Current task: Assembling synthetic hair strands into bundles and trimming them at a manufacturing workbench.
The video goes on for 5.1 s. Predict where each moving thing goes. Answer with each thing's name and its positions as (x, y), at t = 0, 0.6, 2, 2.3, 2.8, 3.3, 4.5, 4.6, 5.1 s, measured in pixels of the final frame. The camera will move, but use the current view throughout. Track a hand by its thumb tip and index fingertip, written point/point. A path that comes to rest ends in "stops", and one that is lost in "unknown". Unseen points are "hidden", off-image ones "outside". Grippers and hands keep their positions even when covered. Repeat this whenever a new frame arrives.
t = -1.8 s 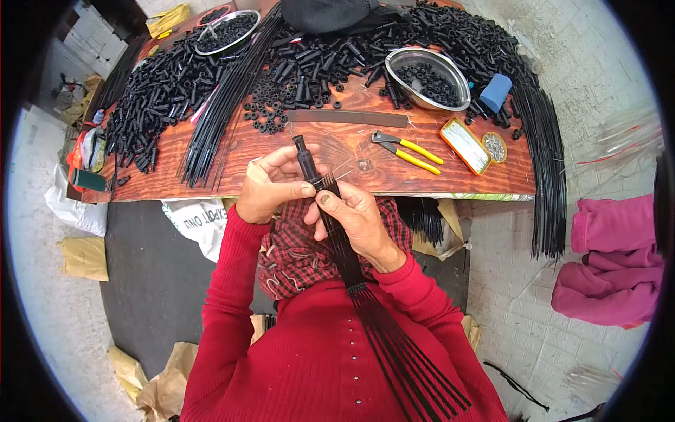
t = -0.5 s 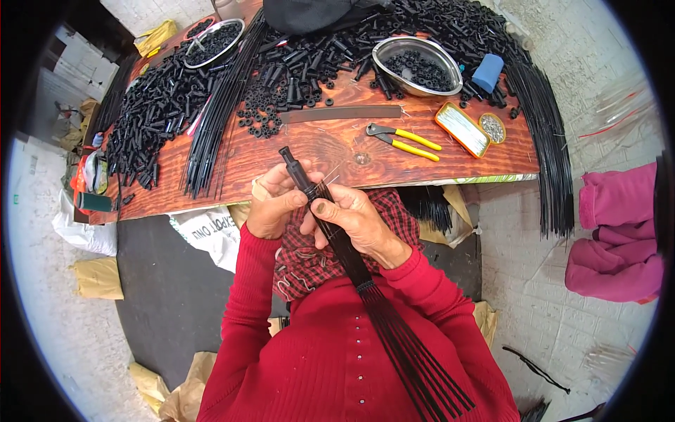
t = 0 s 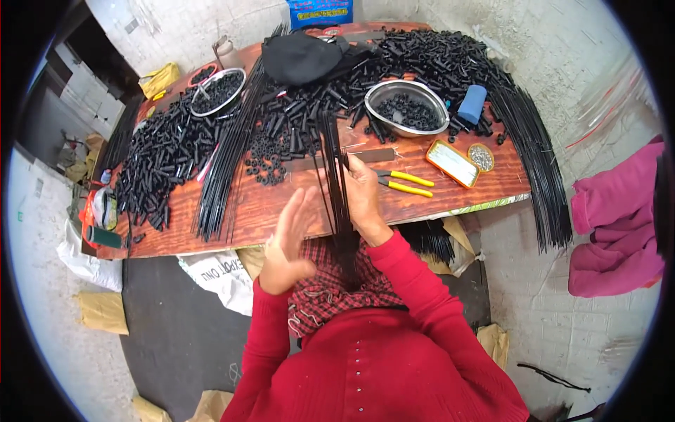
bundle of black ribs with plastic runner: (341, 211) (319, 202) (305, 203) (304, 203) (309, 205) (320, 214) (323, 221) stops
left hand: (327, 261)/(299, 187) (313, 158)/(309, 146) (304, 162)/(297, 149) (304, 165)/(298, 153) (303, 168)/(300, 154) (304, 175)/(301, 159) (308, 177)/(310, 166) stops
right hand: (334, 160)/(328, 159) (313, 163)/(315, 149) (308, 172)/(311, 154) (309, 175)/(314, 155) (312, 182)/(317, 159) (315, 187)/(318, 161) (325, 191)/(321, 181) (325, 192)/(323, 189) (323, 192)/(320, 188)

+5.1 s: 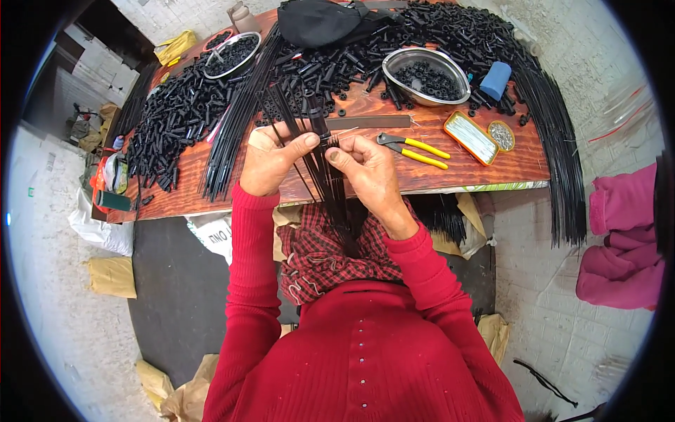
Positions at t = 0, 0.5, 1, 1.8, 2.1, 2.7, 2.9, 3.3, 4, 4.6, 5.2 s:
bundle of black ribs with plastic runner: (327, 184) (323, 188) (321, 186) (322, 186) (322, 183) (320, 187) (317, 187) (315, 187) stops
left hand: (314, 139)/(316, 127) (308, 147)/(311, 131) (304, 148)/(310, 133) (307, 145)/(313, 132) (306, 141)/(307, 130) (302, 141)/(310, 129) (299, 142)/(308, 130) (296, 144)/(302, 132) (298, 147)/(301, 139) stops
right hand: (331, 153)/(328, 149) (323, 156)/(328, 158) (325, 160)/(325, 162) (324, 160)/(323, 162) (325, 156)/(323, 159) (322, 160)/(326, 165) (321, 161)/(325, 165) stops

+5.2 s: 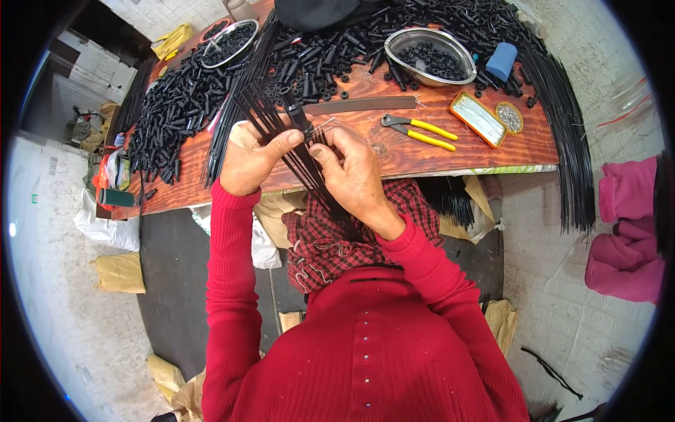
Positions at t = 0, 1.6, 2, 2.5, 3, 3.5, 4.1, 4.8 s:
right hand: (319, 149)/(324, 151) (317, 150)/(319, 154) (313, 153)/(314, 157) (320, 147)/(318, 149) (318, 147)/(317, 149) (318, 156)/(323, 164) (318, 157)/(321, 160) (317, 159)/(328, 170)

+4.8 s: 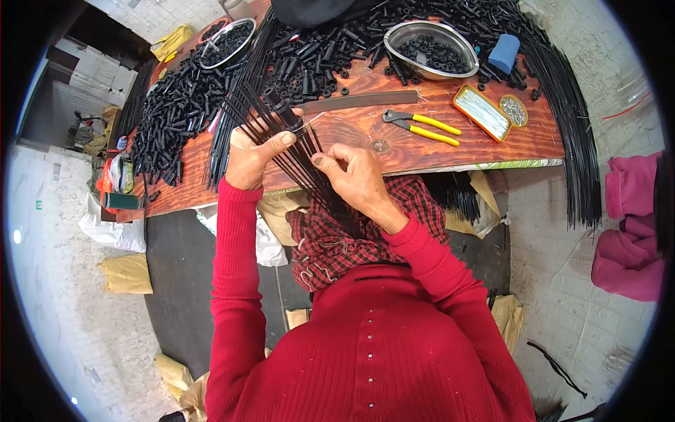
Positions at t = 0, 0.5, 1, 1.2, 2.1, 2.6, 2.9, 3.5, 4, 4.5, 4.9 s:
left hand: (295, 136)/(294, 112) (303, 144)/(294, 114) (306, 145)/(300, 120) (305, 143)/(297, 118) (289, 137)/(284, 117) (294, 143)/(292, 122) (288, 141)/(282, 121) (291, 151)/(284, 125) (289, 156)/(287, 131) (297, 165)/(289, 134) (299, 160)/(295, 134)
right hand: (317, 157)/(329, 167) (314, 159)/(331, 169) (319, 161)/(328, 168) (318, 159)/(327, 165) (313, 160)/(318, 164) (314, 155)/(316, 171) (310, 162)/(317, 170) (309, 162)/(315, 169) (310, 162)/(315, 172) (319, 169)/(316, 174) (321, 164)/(307, 159)

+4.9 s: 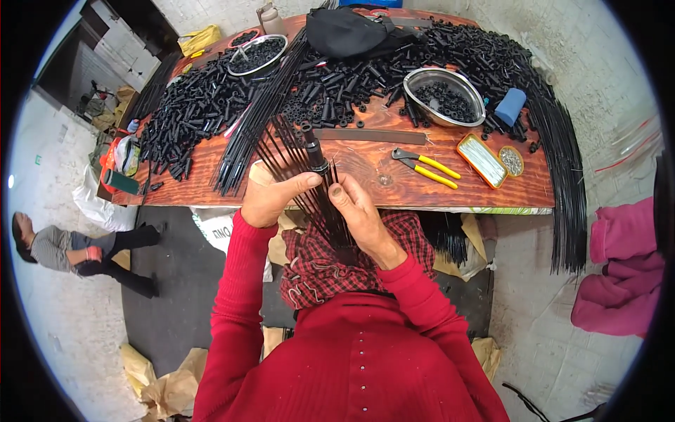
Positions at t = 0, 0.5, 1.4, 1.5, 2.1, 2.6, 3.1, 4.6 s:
bundle of black ribs with plastic runner: (324, 203) (330, 199) (339, 198) (340, 200) (384, 211) (378, 195) (376, 197) (376, 204)
left hand: (316, 179)/(315, 155) (328, 173)/(325, 154) (321, 205)/(332, 157) (313, 203)/(325, 152) (371, 197)/(376, 169) (374, 179)/(384, 154) (368, 177)/(380, 152) (373, 170)/(373, 142)
right hand: (334, 187)/(320, 180) (341, 178)/(320, 167) (347, 183)/(324, 174) (351, 184)/(324, 177) (402, 197)/(368, 208) (396, 182)/(366, 188) (393, 180)/(362, 194) (389, 164)/(389, 161)

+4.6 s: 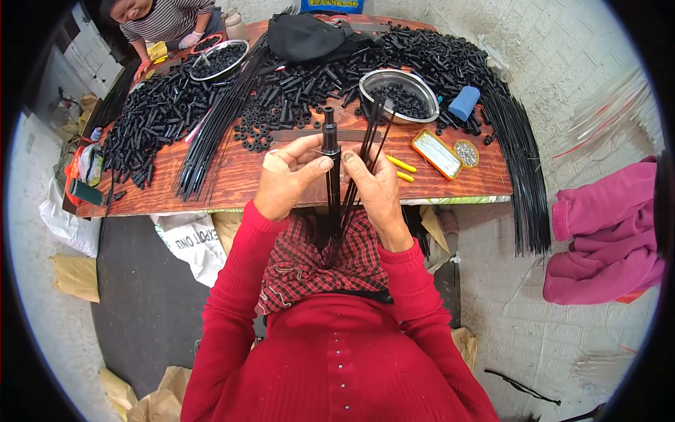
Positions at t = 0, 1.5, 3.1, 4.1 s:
bundle of black ribs with plastic runner: (335, 195) (359, 191) (352, 189) (345, 184)
left hand: (331, 162)/(330, 136) (366, 175)/(367, 136) (359, 177)/(356, 133) (342, 178)/(343, 135)
right hand: (346, 157)/(346, 154) (384, 165)/(362, 154) (376, 166)/(349, 156) (363, 164)/(331, 152)

